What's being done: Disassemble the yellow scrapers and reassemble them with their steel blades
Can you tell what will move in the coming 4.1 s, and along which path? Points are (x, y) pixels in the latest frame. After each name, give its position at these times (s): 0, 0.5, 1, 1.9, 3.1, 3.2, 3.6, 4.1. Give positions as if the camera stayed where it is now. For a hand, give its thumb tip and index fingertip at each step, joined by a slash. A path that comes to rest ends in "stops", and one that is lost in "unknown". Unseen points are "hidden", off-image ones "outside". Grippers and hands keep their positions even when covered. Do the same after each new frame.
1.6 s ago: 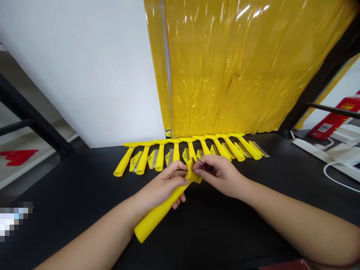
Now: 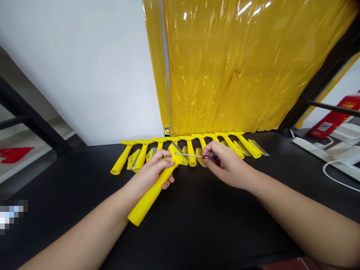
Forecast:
right hand: (207, 161)/(205, 159) (206, 162)/(205, 160) (207, 162)/(207, 161) (203, 162)/(205, 158) (202, 155)/(204, 154) (201, 157)/(204, 155) (202, 156)/(206, 157) (200, 159)/(205, 168)

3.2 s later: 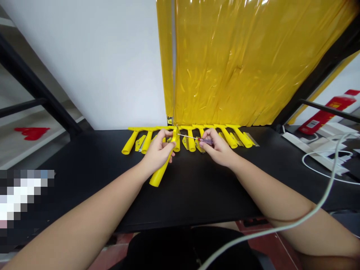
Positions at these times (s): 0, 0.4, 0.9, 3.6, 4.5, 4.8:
yellow scraper with fitted blade: (165, 160) (165, 160) (164, 161) (164, 160) (167, 157) (176, 159)
small screwdriver: (197, 139) (197, 137) (194, 140) (196, 170) stops
right hand: (199, 142)/(202, 141) (200, 141)/(203, 142) (198, 143)/(202, 151) outside (299, 94)/(281, 108) (207, 130)/(211, 132)

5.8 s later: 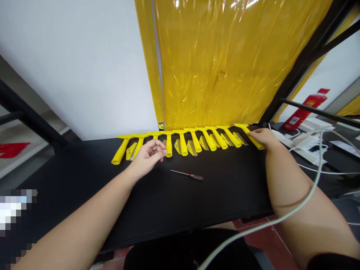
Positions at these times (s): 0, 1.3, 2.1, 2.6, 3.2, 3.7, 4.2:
yellow scraper with fitted blade: (251, 137) hidden (243, 137) stops
yellow scraper handle: (232, 137) (232, 139) (185, 150) (156, 156) (155, 156) (152, 156) (151, 156)
steel blade: (242, 139) (242, 139) (242, 139) hidden hidden (248, 158) (221, 181)
yellow clamp plate: (238, 138) (238, 138) (238, 138) hidden hidden (242, 156) (213, 181)
left hand: (168, 152)/(164, 150) (170, 155)/(166, 155) (183, 161)/(185, 155) (168, 146)/(163, 152) stops
right hand: (247, 133)/(249, 136) (228, 135)/(232, 133) (192, 157)/(191, 150) (231, 135)/(230, 135) (236, 142)/(235, 141) (238, 153)/(238, 155) (204, 172)/(200, 173)

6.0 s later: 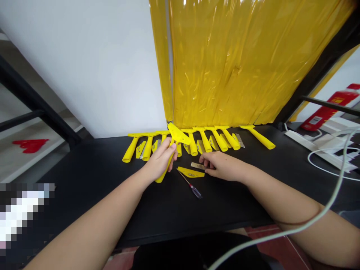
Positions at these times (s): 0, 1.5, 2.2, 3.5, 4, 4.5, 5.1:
yellow scraper handle: (169, 152) (179, 157) (179, 157) (182, 163) (182, 165) (183, 169) (182, 169)
steel blade: (198, 166) (208, 146) (202, 143) (205, 158) (201, 161) (201, 163) (198, 163)
left hand: (177, 144)/(176, 150) (185, 162)/(185, 161) (185, 161)/(183, 162) (188, 167)/(185, 167) (190, 169)/(185, 170) (189, 173)/(191, 162) (185, 171)/(197, 163)
right hand: (207, 170)/(200, 165) (205, 148)/(208, 145) (207, 147)/(205, 145) (202, 156)/(204, 154) (198, 159)/(203, 157) (195, 162)/(198, 160) (197, 151)/(199, 161)

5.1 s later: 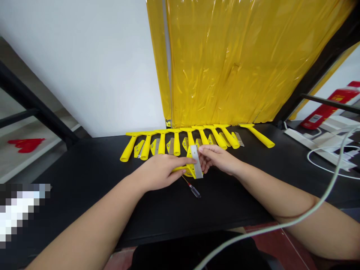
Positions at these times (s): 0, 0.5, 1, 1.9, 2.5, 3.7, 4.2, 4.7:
yellow scraper handle: (180, 168) (169, 158) (170, 159) (169, 158) (179, 168) (181, 171) stops
steel blade: (196, 162) (185, 151) (186, 153) (186, 153) (196, 164) (200, 171) stops
yellow clamp plate: hidden (191, 173) (194, 174) (199, 165) (206, 162) (198, 167) stops
left hand: (183, 171)/(196, 163) (175, 161)/(182, 151) (175, 163)/(183, 153) (175, 162)/(182, 151) (184, 173)/(193, 161) (187, 177)/(195, 167) stops
right hand: (196, 150)/(197, 161) (204, 177)/(199, 174) (211, 178)/(203, 176) (210, 164)/(207, 163) (205, 151)/(206, 143) (200, 154)/(201, 148) (198, 159)/(195, 151) (198, 160)/(196, 154)

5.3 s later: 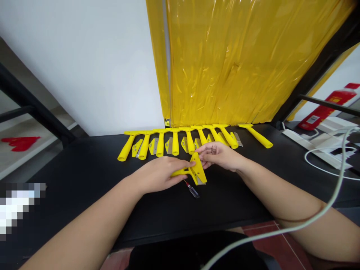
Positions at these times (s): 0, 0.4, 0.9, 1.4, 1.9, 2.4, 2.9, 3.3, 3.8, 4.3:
yellow scraper handle: (180, 171) (180, 171) (180, 169) (182, 167) (183, 164) (181, 160) (172, 156) (172, 158) (183, 166) (184, 166)
steel blade: (200, 170) (201, 169) (201, 167) (200, 165) (199, 162) (197, 157) (189, 150) (189, 152) (199, 165) (202, 165)
yellow clamp plate: (197, 167) (198, 167) (195, 166) (195, 165) (193, 161) (191, 157) (184, 150) (184, 152) (194, 164) (196, 165)
small silver screw: (199, 178) (199, 178) (199, 178) (199, 178) (199, 178) (199, 178) (199, 177) (200, 178) (197, 155) hidden
left hand: (186, 177)/(195, 166) (186, 176)/(195, 165) (184, 174)/(192, 161) (185, 173)/(195, 168) (183, 169)/(193, 164) (181, 166)/(190, 160) (175, 159)/(183, 153) (175, 161)/(183, 155) (184, 171)/(194, 167) (185, 171)/(195, 167)
right hand: (197, 159)/(195, 154) (197, 159)/(195, 154) (195, 159)/(193, 151) (195, 161)/(195, 153) (194, 160)/(198, 162) (196, 159)/(199, 161) (199, 176)/(198, 174) (203, 179)/(201, 182) (198, 157)/(197, 158) (194, 157)/(199, 150)

